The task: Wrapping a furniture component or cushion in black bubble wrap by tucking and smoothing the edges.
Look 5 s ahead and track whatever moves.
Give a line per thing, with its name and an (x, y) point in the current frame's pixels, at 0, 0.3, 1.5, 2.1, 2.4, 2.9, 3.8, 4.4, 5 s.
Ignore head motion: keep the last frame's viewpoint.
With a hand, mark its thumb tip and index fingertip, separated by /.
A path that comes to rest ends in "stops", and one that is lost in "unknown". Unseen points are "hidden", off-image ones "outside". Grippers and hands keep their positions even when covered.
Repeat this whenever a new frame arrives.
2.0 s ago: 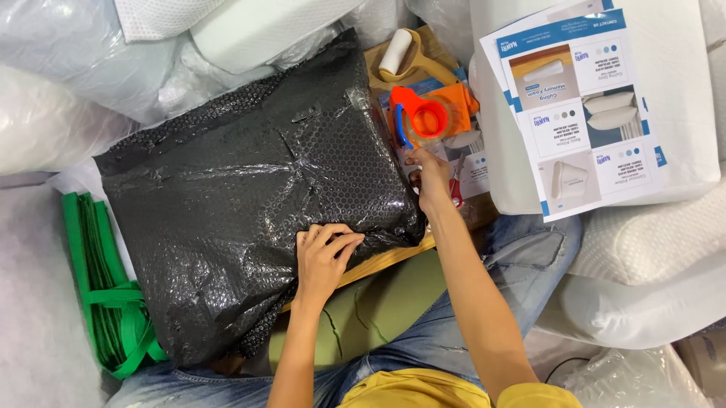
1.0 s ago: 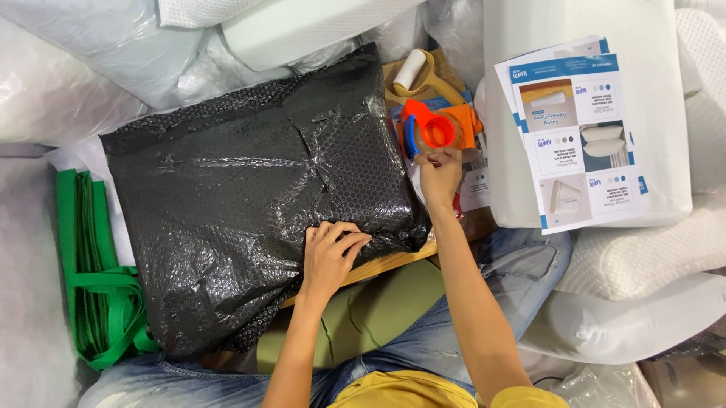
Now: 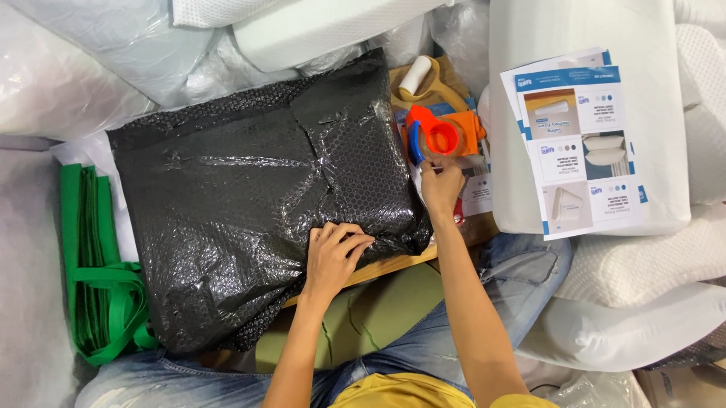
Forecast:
black bubble-wrapped cushion: (269, 207) (274, 204) (278, 195) stops
piece of clear tape: (433, 165) (438, 164) (432, 184) (380, 239) (382, 239) (389, 242) (389, 235) stops
right hand: (426, 164)/(427, 164) (431, 164)/(430, 164) (428, 182)/(429, 180) (385, 247)/(386, 245) (388, 243)/(387, 243) (395, 239)/(395, 236) (396, 236)/(400, 227) (386, 247)/(386, 244) (387, 241)/(386, 243)

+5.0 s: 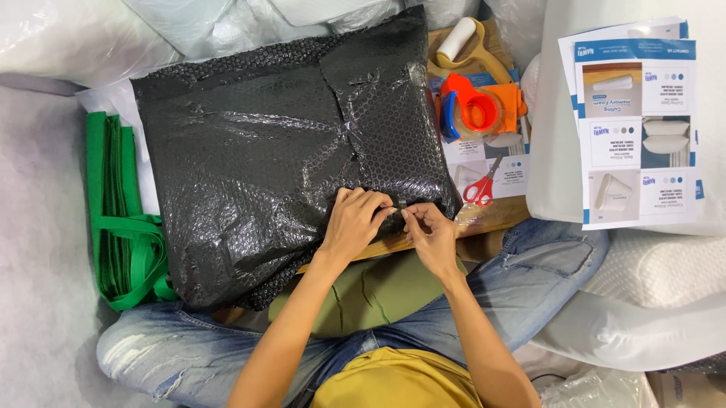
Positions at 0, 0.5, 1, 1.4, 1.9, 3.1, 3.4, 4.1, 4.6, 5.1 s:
black bubble-wrapped cushion: (293, 159) (293, 157) (294, 159) (295, 160) (296, 160) (307, 157) (310, 162) (323, 159) (313, 148) (305, 147)
left hand: (392, 207)/(389, 207) (392, 208)/(390, 207) (392, 208)/(389, 205) (392, 209)/(389, 205) (381, 229)/(382, 229) (253, 301)/(235, 288) (244, 290)/(241, 285) (254, 276)/(250, 279) (249, 266)/(244, 270) (237, 278)/(233, 278)
right hand: (405, 214)/(404, 216) (404, 213)/(404, 212) (403, 208)/(419, 209) (400, 204)/(418, 207) (403, 202)/(419, 210) (271, 276)/(270, 273) (259, 285)/(260, 277) (268, 272)/(272, 264) (267, 261)/(269, 260) (245, 262)/(245, 261)

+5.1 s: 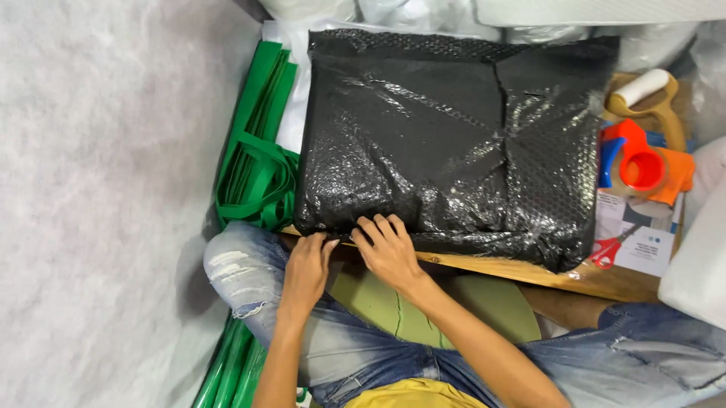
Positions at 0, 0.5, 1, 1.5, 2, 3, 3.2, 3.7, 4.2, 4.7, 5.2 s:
black bubble-wrapped cushion: (454, 145) (450, 140) (445, 143) (450, 142) (445, 142) (409, 138) (408, 141) (412, 137) (410, 136) (481, 146) (481, 146)
left hand: (336, 242)/(328, 241) (341, 242)/(327, 238) (340, 227)/(330, 221) (338, 224)/(330, 223) (336, 219)/(326, 219) (316, 211)/(295, 217) (315, 214)/(295, 220) (318, 216)/(303, 217) (314, 215)/(302, 215) (524, 231)/(528, 222) (604, 198)/(575, 188)
right hand: (354, 232)/(355, 231) (350, 220)/(354, 221) (346, 219)/(353, 221) (351, 218)/(357, 217) (348, 213)/(356, 217) (621, 199)/(628, 199) (613, 199)/(608, 193) (613, 194)/(621, 200) (607, 196)/(613, 197) (629, 194)/(628, 192) (608, 186)/(608, 191)

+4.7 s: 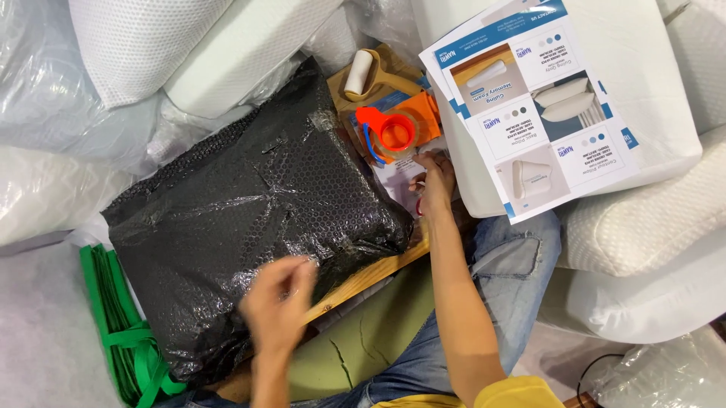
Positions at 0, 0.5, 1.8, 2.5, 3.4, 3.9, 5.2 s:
piece of clear tape: (406, 162) (406, 163) (408, 162) (409, 161) (334, 238) (269, 305) (193, 352)
left hand: (307, 269)/(303, 262) (411, 171)/(398, 173) (400, 156)/(401, 163) (397, 157)/(396, 162) (321, 257)/(338, 247) (270, 336)/(249, 323) (246, 351)/(233, 350)
right hand: (421, 158)/(425, 154) (416, 156)/(428, 155) (416, 156)/(426, 155) (420, 164)/(407, 142) (346, 239)/(340, 232) (274, 305)/(271, 296) (232, 361)/(192, 363)

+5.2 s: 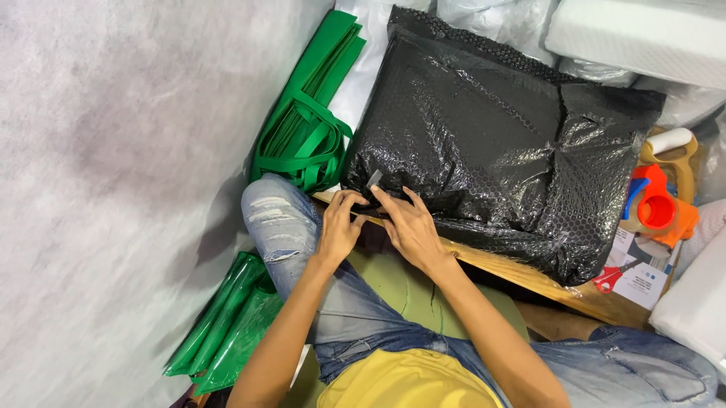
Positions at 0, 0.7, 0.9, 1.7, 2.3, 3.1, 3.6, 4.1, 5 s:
piece of clear tape: (374, 179) (381, 169) (381, 171) (404, 165) (405, 156) (409, 160) (412, 161) (437, 172) (482, 190)
left hand: (365, 215)/(365, 205) (369, 203)/(362, 196) (372, 204)/(368, 195) (371, 197)/(367, 196) (377, 196)/(370, 187) (383, 185)/(366, 183) (388, 178)/(376, 173) (390, 176)/(379, 173) (394, 177)/(379, 170)
right hand: (384, 214)/(373, 186) (384, 200)/(381, 172) (386, 198)/(380, 172) (390, 200)/(401, 169) (397, 189)/(404, 160) (399, 179)/(410, 160) (399, 179)/(412, 161) (415, 185)/(418, 169) (455, 218)/(477, 191)

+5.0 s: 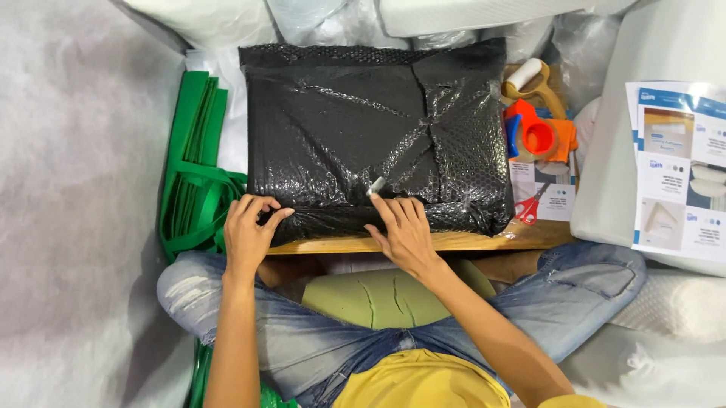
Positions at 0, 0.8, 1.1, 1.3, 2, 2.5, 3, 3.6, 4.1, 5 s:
piece of clear tape: (377, 186) (379, 178) (378, 187) (372, 192) (383, 196) (413, 200) (422, 205) (426, 190) (424, 180) (368, 227)
right hand: (368, 221)/(370, 191) (380, 220)/(381, 182) (385, 221)/(378, 194) (383, 217)/(367, 197) (380, 211)/(379, 198) (397, 216)/(409, 205) (401, 218)/(418, 210) (403, 208)/(421, 197) (405, 196)/(418, 181) (371, 239)/(366, 236)

